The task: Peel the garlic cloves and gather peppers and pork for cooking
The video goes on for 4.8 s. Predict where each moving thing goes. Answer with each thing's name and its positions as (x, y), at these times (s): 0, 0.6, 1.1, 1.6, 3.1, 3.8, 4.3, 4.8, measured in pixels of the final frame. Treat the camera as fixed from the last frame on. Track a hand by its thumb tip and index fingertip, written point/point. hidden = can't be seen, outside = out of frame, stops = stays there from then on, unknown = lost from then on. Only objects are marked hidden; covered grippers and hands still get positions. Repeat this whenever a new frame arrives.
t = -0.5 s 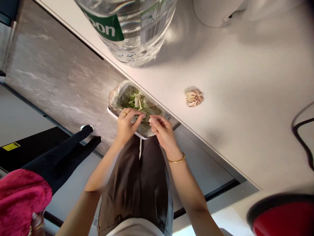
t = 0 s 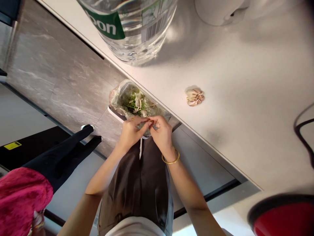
slim garlic clove: (150, 122) (147, 121) (146, 120) (149, 117) (155, 118) (180, 101) stops
plump garlic clove: hidden hidden hidden hidden hidden (160, 123) (152, 122) (150, 124)
left hand: (149, 122)/(149, 120) (143, 121)/(146, 122) (145, 119)/(144, 121) (146, 117)/(146, 114) (136, 115)/(143, 114) (159, 131)/(158, 119) (151, 124)/(153, 122) (148, 126)/(151, 127)
right hand: (150, 122)/(148, 119) (149, 121)/(146, 120) (147, 120)/(145, 119) (150, 120)/(149, 109) (154, 119)/(155, 116) (174, 113)/(158, 107) (155, 126)/(153, 118) (155, 129)/(150, 121)

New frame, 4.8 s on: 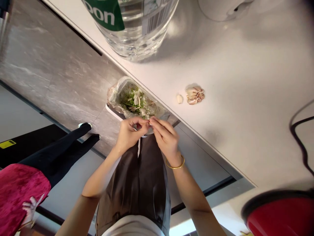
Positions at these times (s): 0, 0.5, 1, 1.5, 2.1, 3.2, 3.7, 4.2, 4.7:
plump garlic clove: (150, 123) (157, 119) (151, 119) (148, 120) (161, 115) (147, 120) (152, 118) stops
left hand: (148, 124)/(150, 125) (142, 118)/(144, 119) (148, 119)/(150, 117) (147, 121)/(149, 123) (137, 114)/(137, 115) (142, 119)/(146, 121) (144, 116)/(145, 116) (147, 120)/(150, 118) (139, 115)/(141, 116)
right hand: (155, 128)/(150, 119) (159, 121)/(159, 114) (152, 122)/(152, 113) (153, 123)/(147, 113) (159, 118)/(160, 110) (150, 123)/(148, 117) (151, 121)/(154, 115) (151, 122)/(146, 114) (152, 120)/(153, 114)

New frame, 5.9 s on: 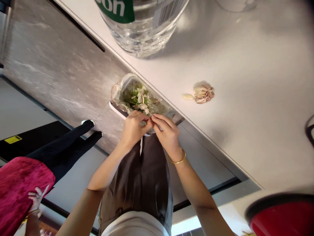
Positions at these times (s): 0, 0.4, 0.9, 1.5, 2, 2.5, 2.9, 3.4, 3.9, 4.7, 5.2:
garlic bulb: (204, 93) (204, 93) (204, 93) (204, 93) (204, 93) (204, 93) (204, 93) (204, 93) (188, 103) (161, 121) (157, 116)
plump garlic clove: (151, 119) (158, 115) (155, 118) (158, 116) (155, 119) (158, 117) (159, 118) (162, 119) (195, 74) stops
left hand: (148, 119)/(149, 122) (146, 112)/(145, 115) (153, 118)/(155, 119) (145, 113)/(148, 111) (152, 121)/(156, 122) (144, 111)/(147, 113) (152, 118)/(156, 111) (146, 110)/(148, 109) (144, 115)/(148, 111) (165, 119)/(164, 114) (152, 111)/(159, 112)
right hand: (155, 123)/(150, 117) (157, 120)/(159, 113) (156, 121)/(155, 117) (158, 121)/(157, 113) (158, 124)/(154, 117) (161, 120)/(158, 112) (161, 118)/(161, 111) (164, 118)/(162, 114) (191, 92)/(193, 80) (167, 128)/(167, 108) (174, 120)/(166, 108)

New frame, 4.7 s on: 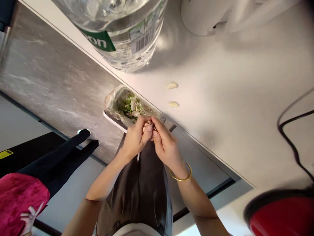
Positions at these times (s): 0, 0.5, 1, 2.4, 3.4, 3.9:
garlic bulb: (148, 127) (144, 123) (149, 120) (155, 93) stops
unpeeled garlic bulb section: hidden (155, 127) (195, 105) (197, 106) stops
small garlic clove: hidden hidden hidden (151, 127) (147, 132) (147, 126)
left hand: (152, 125)/(152, 120) (140, 118)/(148, 119) (140, 108)/(150, 116) (148, 129)/(154, 127) (146, 128)/(147, 128) (141, 125)/(144, 120)
right hand: (154, 133)/(152, 116) (161, 126)/(153, 115) (193, 108)/(201, 95) (154, 125)/(155, 122) (147, 132)/(148, 125) (149, 127)/(150, 121)

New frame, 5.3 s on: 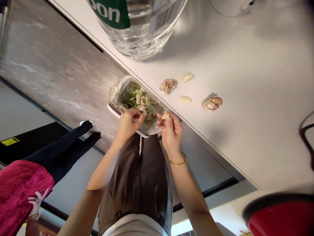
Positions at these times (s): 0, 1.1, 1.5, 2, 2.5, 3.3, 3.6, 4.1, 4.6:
small garlic clove: (165, 116) (150, 123) (165, 121) (156, 123) (154, 124) (161, 120) (155, 122) (156, 125) (151, 121)
left hand: (145, 115)/(142, 119) (152, 124)/(148, 129) (143, 114)/(139, 122) (154, 123)/(155, 126) (151, 125)/(154, 127) (145, 114)/(144, 112) (154, 122)/(154, 120) (154, 123)/(153, 126) (149, 121)/(151, 118)
right hand: (167, 117)/(164, 112) (153, 128)/(149, 121) (167, 121)/(164, 115) (159, 126)/(157, 119) (157, 128)/(153, 121) (161, 121)/(161, 116) (156, 122)/(157, 121) (159, 125)/(160, 127) (153, 121)/(154, 120)

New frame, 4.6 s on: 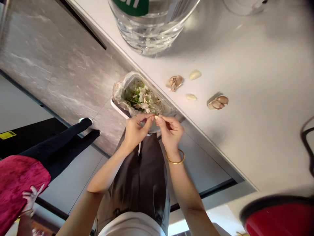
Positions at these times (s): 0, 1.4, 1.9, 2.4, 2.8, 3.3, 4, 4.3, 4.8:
small garlic clove: (156, 118) (159, 122) (158, 121) (157, 122) (156, 130) (156, 133) (158, 126) stops
left hand: (154, 118)/(155, 116) (156, 125)/(158, 122) (155, 124)/(155, 124) (154, 122)/(154, 120) (154, 127)/(147, 137) (154, 127)/(147, 139) (154, 132)/(162, 128) (149, 122)/(152, 121) (157, 130)/(158, 128)
right hand: (158, 119)/(158, 118) (161, 118)/(164, 128) (160, 118)/(162, 128) (155, 124)/(157, 121) (154, 133)/(155, 130) (156, 136)/(157, 132) (162, 131)/(156, 124) (163, 132)/(160, 126) (161, 129)/(161, 123)

